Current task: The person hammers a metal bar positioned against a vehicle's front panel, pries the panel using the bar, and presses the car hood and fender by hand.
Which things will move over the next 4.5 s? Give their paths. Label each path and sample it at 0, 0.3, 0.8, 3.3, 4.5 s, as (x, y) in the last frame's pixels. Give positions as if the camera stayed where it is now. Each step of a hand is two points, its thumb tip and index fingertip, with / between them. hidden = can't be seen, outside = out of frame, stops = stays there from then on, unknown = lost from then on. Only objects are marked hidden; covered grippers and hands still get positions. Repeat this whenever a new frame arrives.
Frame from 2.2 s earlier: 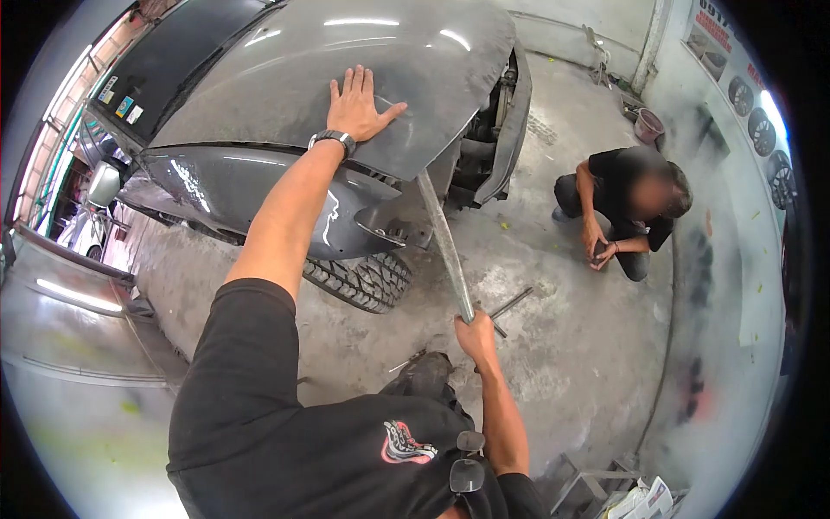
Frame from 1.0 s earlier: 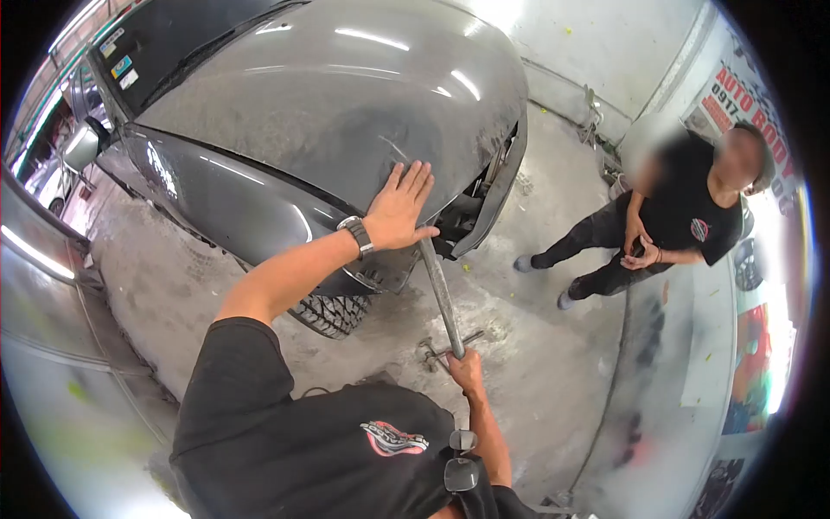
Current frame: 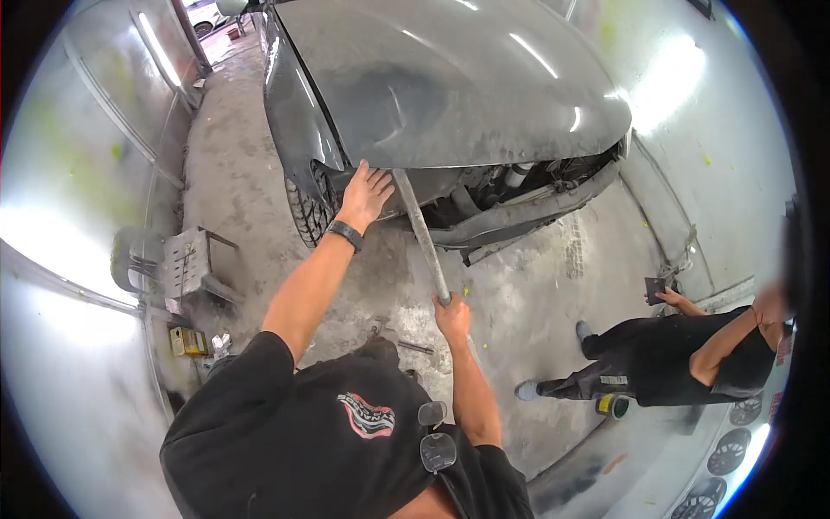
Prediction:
long flat metal pry bar: (424, 237) (425, 239) (436, 237) (439, 241) (443, 243)
left hand: (363, 160)/(375, 168) (362, 161)/(381, 165) (347, 162)/(368, 159) (347, 161)/(372, 148) (444, 244)/(449, 245)
right hand: (435, 295)/(447, 301) (437, 300)/(449, 307) (452, 296)/(463, 304) (510, 303)/(510, 300) (478, 311)/(486, 316)

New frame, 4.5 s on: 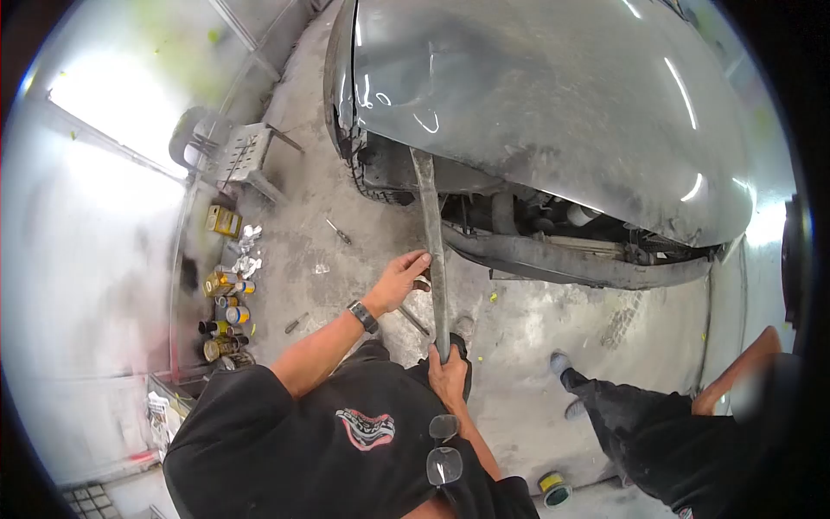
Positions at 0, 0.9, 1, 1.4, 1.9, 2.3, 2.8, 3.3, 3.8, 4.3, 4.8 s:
long flat metal pry bar: (434, 252) (413, 236) (413, 239) (420, 251) (414, 255) (420, 256) (417, 254) (418, 247) (414, 246) (408, 265) (416, 250)
left hand: (426, 256)/(437, 258) (425, 261)/(418, 285) (427, 267)/(410, 289) (429, 275)/(409, 293) (407, 292)/(401, 315) (420, 303)/(405, 327) (425, 308)/(403, 322) (425, 301)/(405, 317) (419, 302)/(401, 317) (417, 335)/(408, 345) (421, 300)/(408, 316)
right hand: (433, 344)/(443, 352) (401, 312)/(411, 321) (400, 324)/(410, 333) (397, 344)/(404, 353) (390, 340)/(399, 351) (396, 349)/(401, 362) (391, 346)/(395, 360) (391, 337)/(403, 347) (391, 337)/(401, 344) (399, 366)/(406, 373) (394, 340)/(401, 350)

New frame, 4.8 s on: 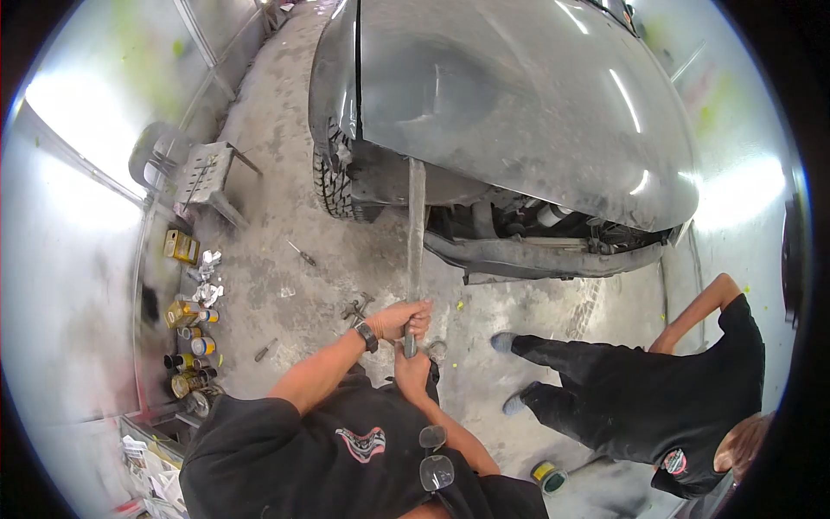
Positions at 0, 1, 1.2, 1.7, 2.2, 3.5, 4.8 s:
long flat metal pry bar: (415, 257) (405, 253) (401, 254) (409, 255) (414, 259) (402, 251) (399, 249)
left hand: (428, 302)/(416, 319) (418, 301)/(413, 310) (412, 305)/(413, 311) (422, 305)/(421, 312) (436, 313)/(421, 326) (426, 293)/(427, 301) (421, 289)/(403, 300)
right hand: (399, 346)/(405, 356) (382, 347)/(384, 358) (377, 347)/(379, 359) (391, 344)/(409, 343) (407, 353)/(416, 356) (400, 340)/(403, 348) (389, 334)/(393, 339)

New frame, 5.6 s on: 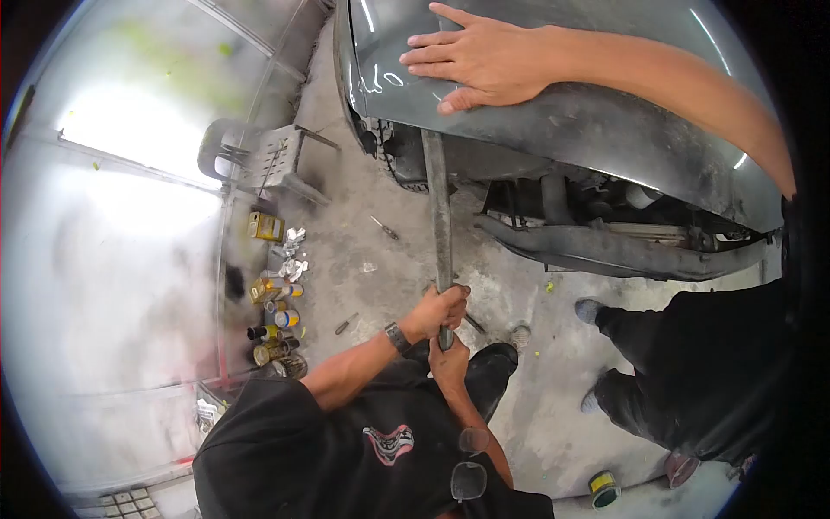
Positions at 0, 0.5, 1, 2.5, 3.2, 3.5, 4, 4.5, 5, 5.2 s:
long flat metal pry bar: (442, 237) (441, 242) (437, 243) (460, 246) (469, 248) (468, 250) (465, 247) (463, 247) (456, 248) (450, 253)
left hand: (467, 289)/(452, 302) (460, 298)/(443, 312) (458, 298)/(440, 314) (472, 289)/(455, 315) (462, 278)/(468, 293) (456, 276)/(461, 288) (464, 263)/(470, 275) (465, 258)/(469, 269) (464, 234)/(473, 261) (462, 245)/(452, 279)
right hand: (437, 334)/(440, 342) (431, 342)/(437, 347) (427, 344)/(431, 347) (438, 348)/(444, 356) (456, 346)/(464, 357) (444, 346)/(449, 359) (449, 343)/(459, 355) (449, 337)/(459, 347) (441, 346)/(457, 351) (435, 354)/(447, 359)

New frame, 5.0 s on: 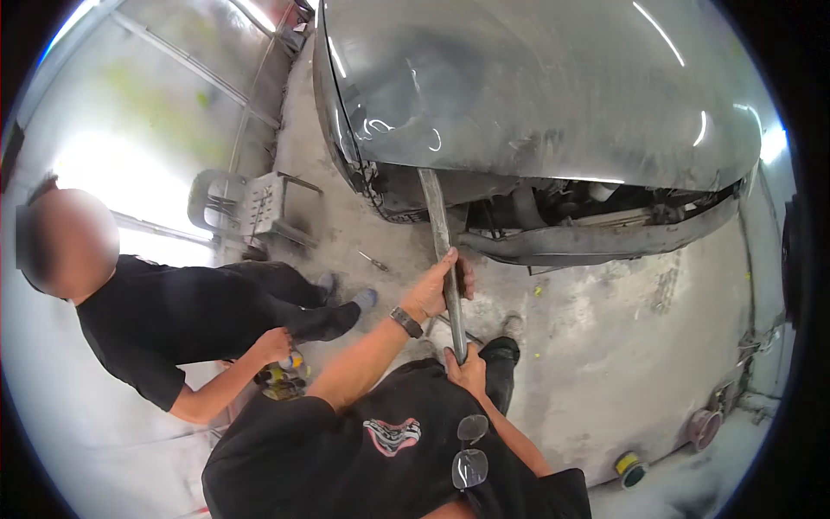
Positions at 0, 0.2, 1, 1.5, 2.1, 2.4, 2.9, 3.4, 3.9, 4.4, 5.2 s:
left hand: (452, 249)/(463, 271) (451, 259)/(447, 289) (449, 309)/(442, 334) (445, 302)/(441, 323) (445, 310)/(443, 333) (447, 308)/(438, 332) (457, 317)/(442, 335) (456, 312)/(444, 334) (454, 318)/(440, 336) (442, 319)/(438, 338) (443, 318)/(434, 338)
right hand: (447, 351)/(461, 355) (443, 360)/(454, 363) (435, 361)/(440, 370) (419, 359)/(429, 369) (425, 370)/(441, 378) (428, 363)/(436, 376) (428, 362)/(435, 375) (435, 359)/(447, 360) (437, 358)/(445, 365) (440, 362)/(445, 368) (435, 363)/(440, 374)

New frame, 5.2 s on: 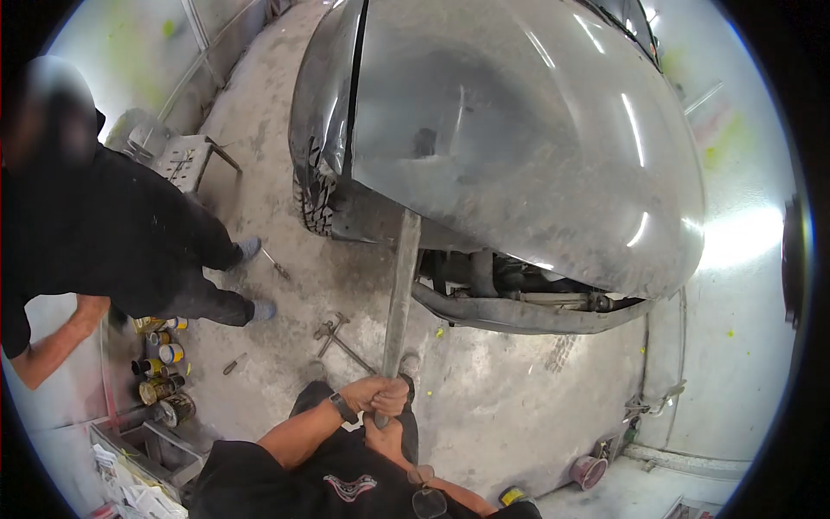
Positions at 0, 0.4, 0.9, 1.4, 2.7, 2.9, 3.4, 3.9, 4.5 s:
long flat metal pry bar: (398, 315) (397, 316) (401, 317) (396, 320) (396, 319) (392, 318) (380, 309) stops
left hand: (397, 379)/(380, 396) (384, 376)/(375, 397) (414, 385)/(392, 399) (409, 383)/(397, 397) (413, 362)/(401, 376) (405, 357)/(397, 375) (393, 371)/(383, 376) (406, 366)/(382, 381) (406, 361)/(390, 381)
right hand: (366, 413)/(369, 424) (361, 412)/(363, 421) (368, 414)/(377, 419) (367, 415)/(372, 428) (358, 410)/(358, 420) (351, 415)/(359, 427) (346, 417)/(355, 427) (350, 403)/(353, 422) (351, 404)/(355, 410)

